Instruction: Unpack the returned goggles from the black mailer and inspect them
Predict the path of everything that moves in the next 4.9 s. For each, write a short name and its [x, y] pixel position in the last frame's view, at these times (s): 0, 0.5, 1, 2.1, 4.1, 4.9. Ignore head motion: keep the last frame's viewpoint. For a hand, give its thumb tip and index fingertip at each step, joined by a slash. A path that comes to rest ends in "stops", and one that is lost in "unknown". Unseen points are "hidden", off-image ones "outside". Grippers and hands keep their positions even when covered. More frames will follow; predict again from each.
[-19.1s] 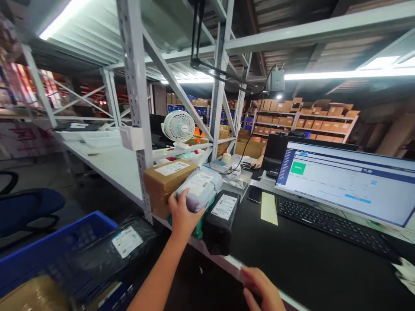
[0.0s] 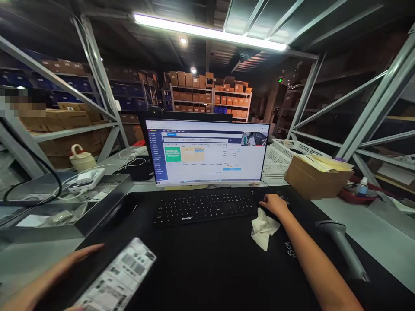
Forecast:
black plastic mailer: hidden [170, 285] [162, 293] [173, 278] [156, 310] outside
slim black utility knife: hidden hidden [250, 196] hidden [253, 218] [253, 218]
right hand: [261, 202]/[265, 202] [269, 210]/[268, 210] [253, 204]/[252, 197] [286, 226]/[282, 215] outside outside

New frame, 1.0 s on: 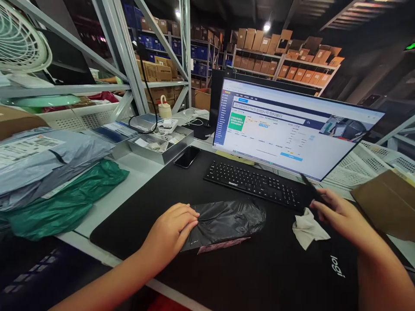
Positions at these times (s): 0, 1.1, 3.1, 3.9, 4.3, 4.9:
black plastic mailer: [219, 225] [226, 218] [212, 233] [189, 247] [198, 245] [208, 224]
white goggles box: hidden hidden [208, 233] [200, 241] [204, 239] [255, 227]
slim black utility knife: [313, 190] hidden [310, 213] [310, 213] [310, 213] hidden
left hand: [196, 219]/[198, 223] [215, 218]/[213, 196] [168, 244]/[170, 251] [165, 257]/[160, 228] [167, 242]/[172, 243] [182, 210]/[183, 217]
right hand: [314, 200]/[312, 192] [343, 239]/[340, 227] [210, 282]/[204, 279] [222, 259]/[198, 254] [221, 252]/[193, 214] [261, 248]/[265, 193]

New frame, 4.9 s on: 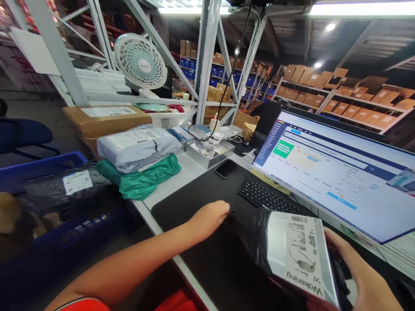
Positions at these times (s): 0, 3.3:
black plastic mailer: [252, 235] [232, 166]
white goggles box: [302, 257] [305, 270]
left hand: [223, 214]/[224, 220] [279, 251]/[310, 239]

